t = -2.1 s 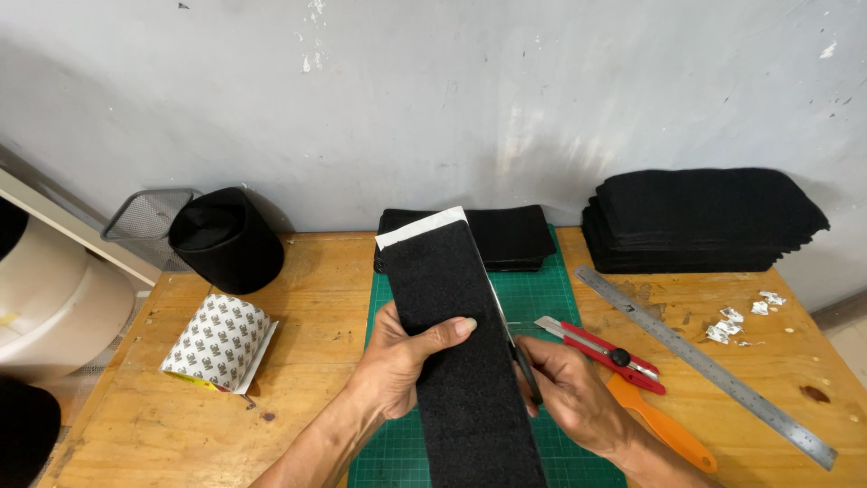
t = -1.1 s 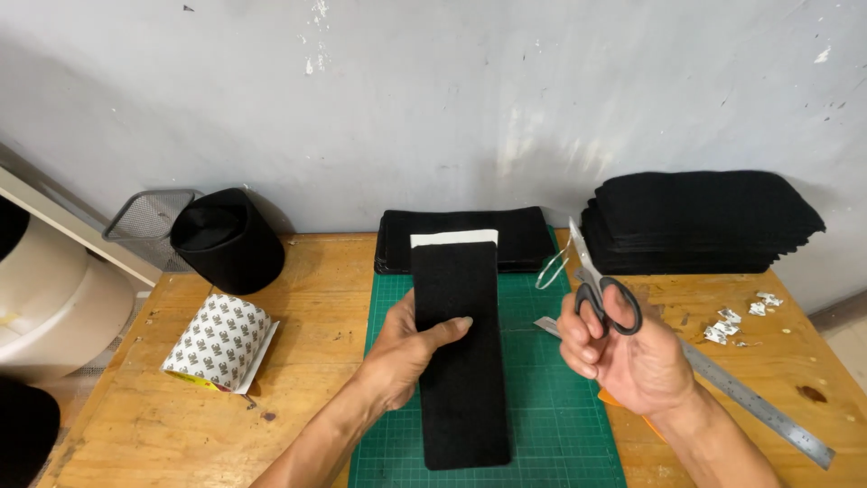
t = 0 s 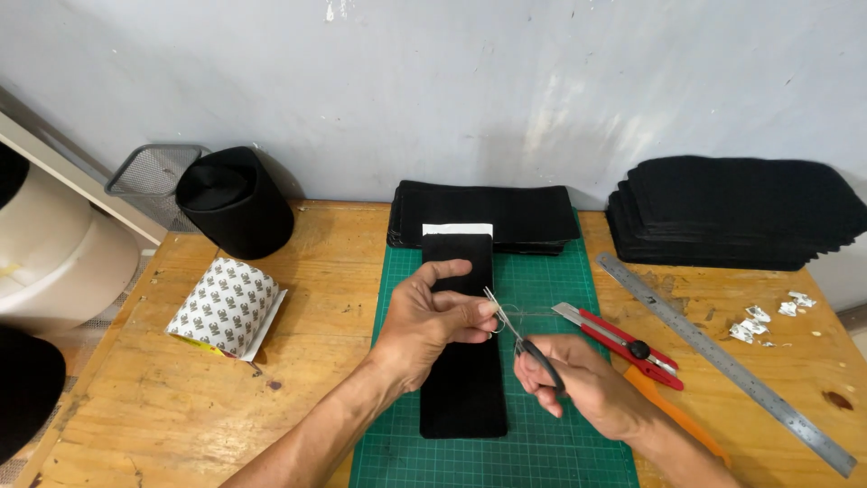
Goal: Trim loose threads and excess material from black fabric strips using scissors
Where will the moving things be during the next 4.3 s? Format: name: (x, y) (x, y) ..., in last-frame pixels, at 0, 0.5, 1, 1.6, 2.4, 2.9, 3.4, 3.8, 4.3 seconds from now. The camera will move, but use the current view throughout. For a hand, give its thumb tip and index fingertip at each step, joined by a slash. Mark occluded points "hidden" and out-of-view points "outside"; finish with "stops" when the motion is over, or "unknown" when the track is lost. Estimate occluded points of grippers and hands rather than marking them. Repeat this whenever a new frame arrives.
black-handled scissors: (519, 339) (516, 341) (511, 344) (508, 342) (524, 317) (530, 320) (541, 316) stops
thin white trimmed sliver: (503, 319) (503, 317) (504, 318) (501, 317) (498, 313) (494, 288) (516, 322) (512, 336) (525, 330)
left hand: (490, 307)/(472, 269) (481, 301)/(461, 274) (483, 303)/(461, 277) (485, 305)/(455, 280) (481, 305)/(448, 291) (466, 283)/(444, 273) (496, 319)/(477, 297) (510, 334)/(490, 312) (508, 332)/(487, 314)
right hand: (525, 360)/(533, 390) (519, 361)/(548, 382) (513, 364)/(548, 383) (499, 374)/(542, 384) (515, 353)/(551, 357) (538, 355)/(561, 318) (533, 345)/(531, 306) (508, 368)/(512, 328) (540, 332)/(536, 335)

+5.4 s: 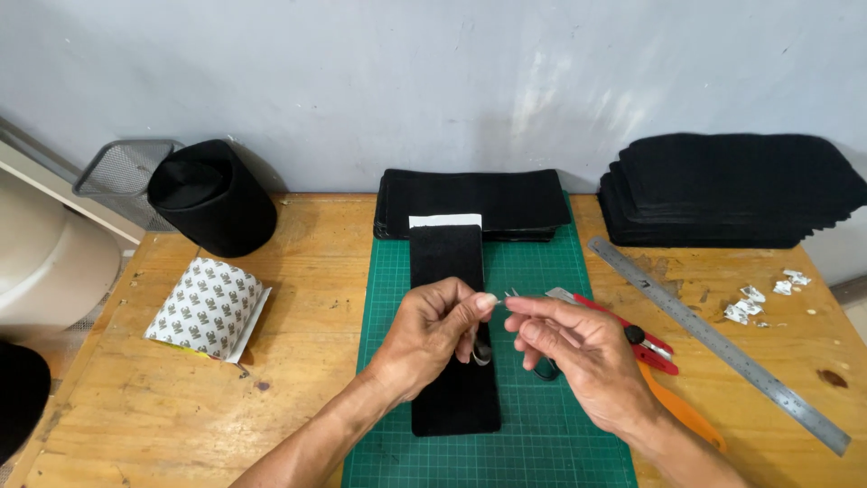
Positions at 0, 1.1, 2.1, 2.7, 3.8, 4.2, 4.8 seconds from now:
thin white trimmed sliver: (485, 335) (494, 330) (519, 339) (513, 346) (505, 353) (509, 342) (507, 338)
left hand: (490, 297)/(482, 323) (494, 307)/(480, 284) (511, 339)/(512, 310) (507, 348)/(506, 294) (503, 345)/(505, 297) (497, 341)/(501, 296) (501, 333)/(504, 301)
right hand: (524, 328)/(507, 300) (515, 340)/(493, 300) (524, 342)/(517, 321) (514, 345)/(515, 311) (515, 352)/(506, 345) (507, 345)/(509, 326) (525, 338)/(511, 326)

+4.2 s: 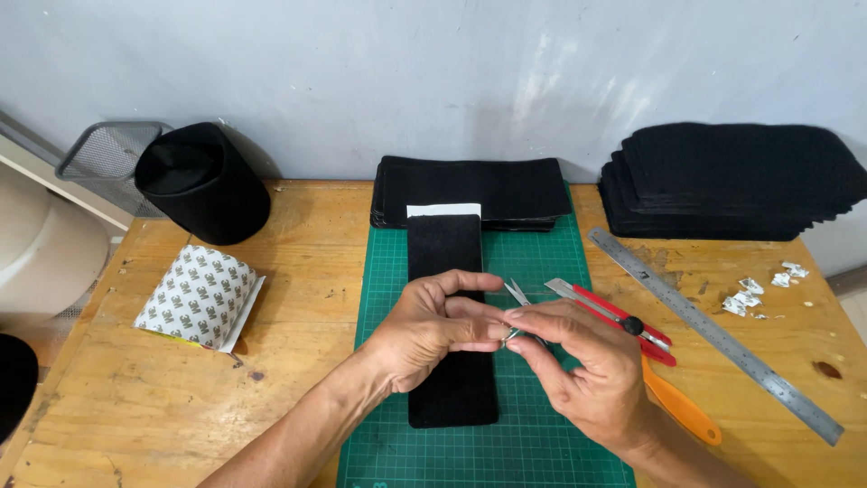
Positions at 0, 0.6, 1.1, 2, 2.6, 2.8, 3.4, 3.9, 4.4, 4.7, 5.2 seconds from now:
thin white trimmed sliver: (508, 335) (506, 331) (518, 331) (511, 320) (529, 304) (560, 292) (530, 306) (547, 299) hidden hidden hidden
left hand: (496, 333)/(500, 288) (500, 326)/(502, 292) (503, 330)/(508, 296) (503, 329)/(503, 292) (480, 286)/(512, 274) (486, 287)/(517, 282) (486, 290)/(514, 275) (491, 292)/(514, 281) (428, 244)/(429, 236) (420, 242)/(397, 236) (437, 259)/(402, 248)
right hand: (507, 338)/(509, 319) (525, 331)/(511, 319) (520, 322)/(523, 302) (521, 323)/(511, 319) (542, 314)/(532, 304) (562, 302)/(559, 291) (537, 315)/(533, 300) (553, 306)/(543, 302) (672, 231)/(665, 229) (757, 215)/(780, 255) (812, 243)/(805, 271)

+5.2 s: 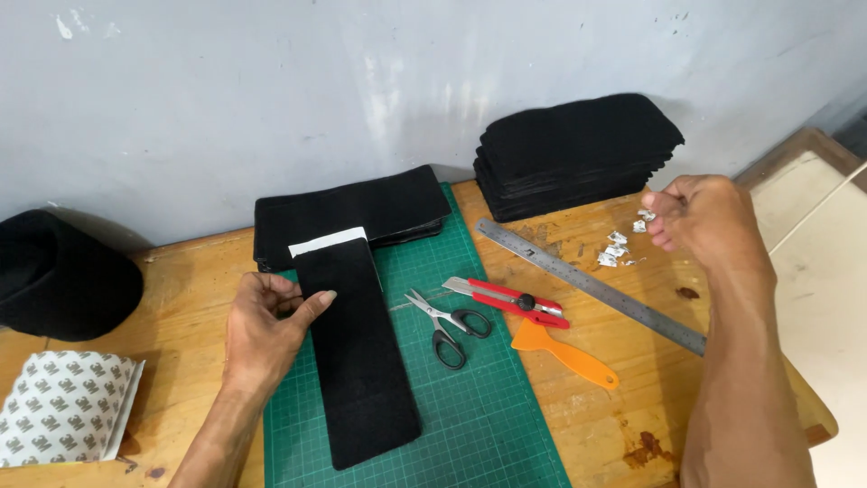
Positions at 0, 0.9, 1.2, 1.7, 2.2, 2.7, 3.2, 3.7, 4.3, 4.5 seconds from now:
right hand: (645, 194)/(647, 218) (651, 227)/(638, 233) (671, 234)/(646, 225) (639, 221)/(657, 212) (651, 228)/(637, 221) (661, 229)/(640, 219) (644, 228)/(654, 219) (666, 227)/(646, 209) (664, 226)/(650, 206) (646, 214)/(657, 208)

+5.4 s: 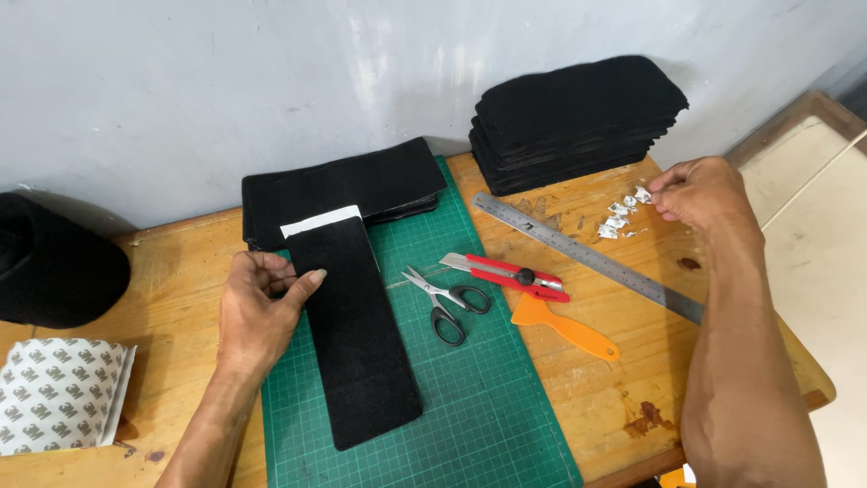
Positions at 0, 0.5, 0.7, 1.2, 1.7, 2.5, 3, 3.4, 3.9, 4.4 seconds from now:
right hand: (657, 201)/(648, 193) (689, 179)/(662, 178) (648, 174)/(653, 175) (691, 166)/(665, 167) (650, 193)/(666, 164) (643, 191)/(654, 174) (685, 187)/(653, 177) (644, 169)/(648, 164) (632, 178)/(636, 166) (542, 253)/(548, 269)

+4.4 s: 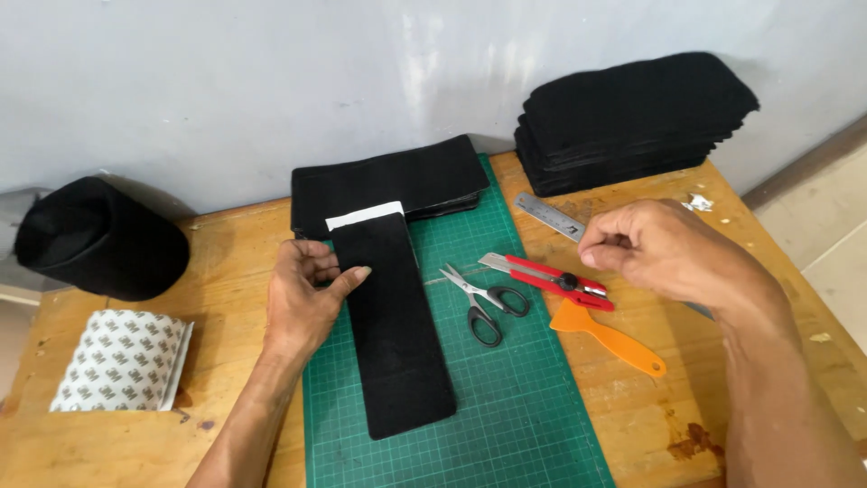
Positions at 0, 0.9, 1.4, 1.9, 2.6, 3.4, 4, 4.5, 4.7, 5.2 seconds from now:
black fabric strip with white backing: (389, 317) (376, 314) (368, 322) (385, 330) (397, 340) (401, 342) (403, 347) (406, 344) (404, 345) (407, 327)
black-handled scissors: (473, 291) (472, 305) (458, 275) (442, 304) (440, 310) (441, 302) (444, 306) (449, 302) (464, 262) (458, 264)
left hand: (364, 270)/(326, 254) (342, 250)/(341, 231) (354, 266)/(337, 245) (363, 272)/(346, 252) (378, 284)/(363, 259) (379, 283)/(362, 259) (386, 291)/(368, 265) (385, 284)/(367, 263) (384, 284)/(365, 267) (371, 269)/(345, 250)
right hand: (588, 258)/(593, 275) (493, 336)/(518, 313) (471, 313)/(495, 296) (452, 334)/(468, 349) (433, 325)/(465, 346) (444, 328)/(429, 334) (441, 326)/(464, 347) (445, 311)/(472, 337) (460, 288)/(468, 318) (485, 277)/(470, 330)

